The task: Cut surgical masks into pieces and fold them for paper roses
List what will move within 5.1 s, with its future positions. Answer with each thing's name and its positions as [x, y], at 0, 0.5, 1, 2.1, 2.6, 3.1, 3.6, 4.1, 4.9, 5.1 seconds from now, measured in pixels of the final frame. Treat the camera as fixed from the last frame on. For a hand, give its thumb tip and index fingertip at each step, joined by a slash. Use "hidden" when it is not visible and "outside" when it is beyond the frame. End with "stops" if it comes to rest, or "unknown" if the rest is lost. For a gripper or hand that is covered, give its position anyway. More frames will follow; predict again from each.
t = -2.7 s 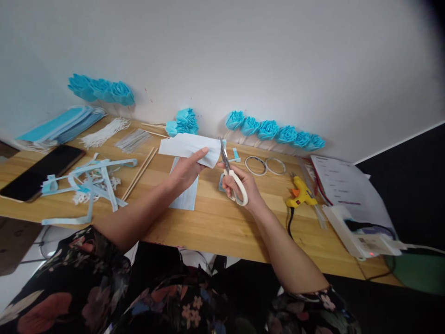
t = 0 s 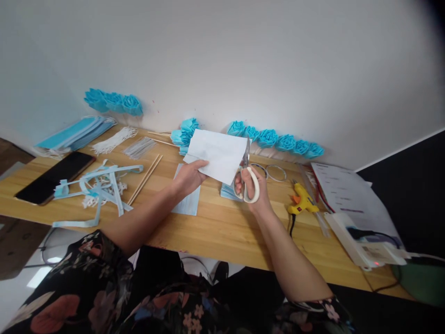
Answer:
white-handled scissors: [245, 170] [247, 169] [244, 170] [236, 175] [233, 177] [237, 175] [239, 174] [237, 174] [230, 179] [228, 180]
pleated blue and white mask sheet: [216, 155] [215, 150] [216, 156] [203, 155] [202, 157] [209, 163] [211, 164] [208, 161] [197, 154] [194, 149]
left hand: [210, 161]/[211, 145] [208, 159]/[211, 143] [198, 143]/[206, 140] [212, 157]/[217, 143] [211, 154]/[211, 149] [216, 160]/[217, 158] [217, 162]/[221, 163] [214, 158]/[216, 155] [214, 159]/[215, 157] [212, 157]/[210, 153]
right hand: [241, 168]/[239, 173] [243, 167]/[237, 163] [239, 168]/[235, 169] [229, 176]/[226, 177] [227, 177]/[221, 174] [232, 174]/[229, 179] [234, 173]/[231, 179] [232, 174]/[230, 181] [222, 179]/[218, 174] [220, 181]/[216, 175]

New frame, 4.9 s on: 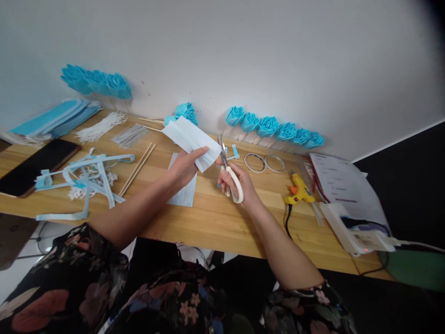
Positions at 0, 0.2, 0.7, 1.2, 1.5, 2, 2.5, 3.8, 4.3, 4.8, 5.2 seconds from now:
pleated blue and white mask sheet: [192, 142] [188, 137] [183, 120] [191, 126] [191, 127] [191, 128] [191, 128] [197, 134] stops
left hand: [210, 147]/[211, 145] [208, 145]/[206, 141] [205, 139]/[200, 132] [209, 145]/[204, 139] [210, 146]/[204, 140] [211, 146]/[206, 141] stops
right hand: [218, 169]/[214, 164] [216, 171]/[212, 165] [213, 176]/[208, 167] [214, 176]/[208, 167] [215, 176]/[208, 167] [216, 176]/[208, 169] [214, 176]/[208, 169] [216, 176]/[215, 176] [216, 176]/[216, 178] [214, 176]/[212, 172] [213, 175]/[226, 149]

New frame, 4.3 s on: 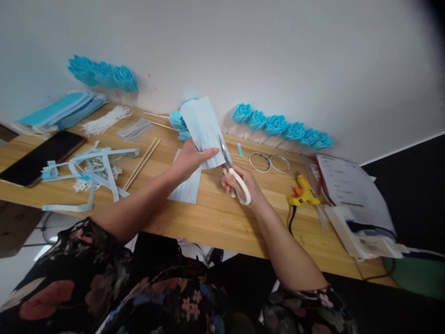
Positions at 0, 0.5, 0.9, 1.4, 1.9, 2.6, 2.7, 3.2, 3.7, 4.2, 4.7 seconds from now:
pleated blue and white mask sheet: [204, 131] [203, 131] [203, 131] [206, 135] [207, 138] [206, 137] [206, 138] [205, 138] [207, 143] stops
right hand: [222, 174]/[221, 175] [219, 174]/[217, 170] [219, 173]/[232, 147] stops

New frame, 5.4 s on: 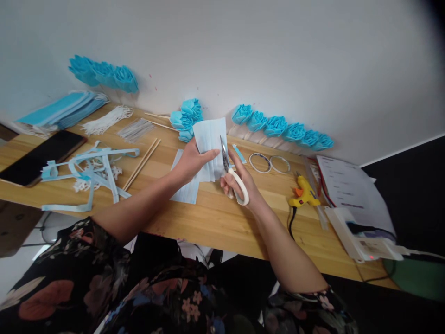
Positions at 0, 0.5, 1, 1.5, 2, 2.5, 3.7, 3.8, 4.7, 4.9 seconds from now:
pleated blue and white mask sheet: [211, 148] [209, 150] [209, 150] [208, 152] [211, 159] [211, 160] [208, 159] [209, 160] [212, 164] [212, 164]
left hand: [222, 149]/[216, 142] [222, 150]/[218, 145] [223, 150]/[216, 144] [218, 144]/[213, 138] [221, 150]/[212, 130] [221, 150]/[213, 131] [216, 139]/[213, 141] [216, 142]/[213, 143] [223, 149]/[218, 150] [223, 149]/[218, 151]

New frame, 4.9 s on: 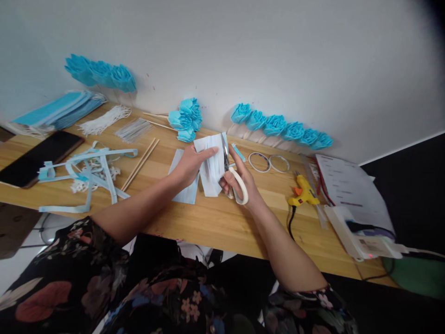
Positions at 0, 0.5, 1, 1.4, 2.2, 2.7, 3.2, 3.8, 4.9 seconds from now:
white-handled scissors: [229, 169] [228, 169] [227, 171] [229, 169] [229, 170] [229, 169] [230, 169] [240, 162] [258, 159]
pleated blue and white mask sheet: [211, 163] [211, 164] [208, 163] [211, 169] [213, 170] [213, 170] [213, 173] [207, 168] [205, 157]
long thin blue mask edge strip: hidden hidden hidden hidden hidden hidden hidden [227, 168] [218, 116]
left hand: [221, 148]/[216, 151] [222, 148]/[216, 150] [219, 146]/[214, 149] [222, 149]/[218, 152] [220, 149]/[219, 152] [221, 150]/[219, 153] [224, 154]/[220, 159] [217, 148]/[212, 151] [213, 87]/[214, 99]
right hand: [222, 171]/[229, 147] [221, 171]/[229, 147] [219, 172]/[224, 147] [223, 171]/[225, 147] [223, 171]/[225, 147] [222, 171]/[225, 146] [224, 170]/[227, 147] [236, 161]/[238, 143] [268, 162]/[239, 147]

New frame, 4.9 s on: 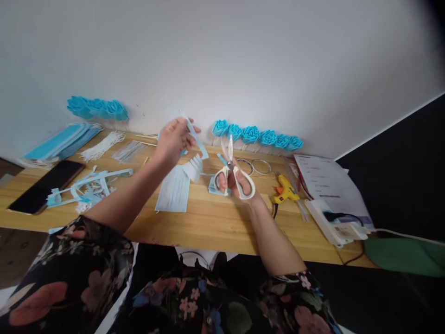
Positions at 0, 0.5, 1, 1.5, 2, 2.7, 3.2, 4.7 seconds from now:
pleated blue and white mask sheet: [193, 169] [191, 179] stops
pair of wooden skewers: [135, 182] [135, 182] [135, 182] [135, 182] [135, 182] [135, 182] [151, 177] [158, 184]
right hand: [237, 169]/[217, 159] [243, 158]/[228, 151] [237, 160]/[225, 158] [236, 161]/[224, 159] [236, 161]/[223, 158] [233, 162]/[220, 161] [237, 159]/[223, 159] [236, 160]/[224, 160]

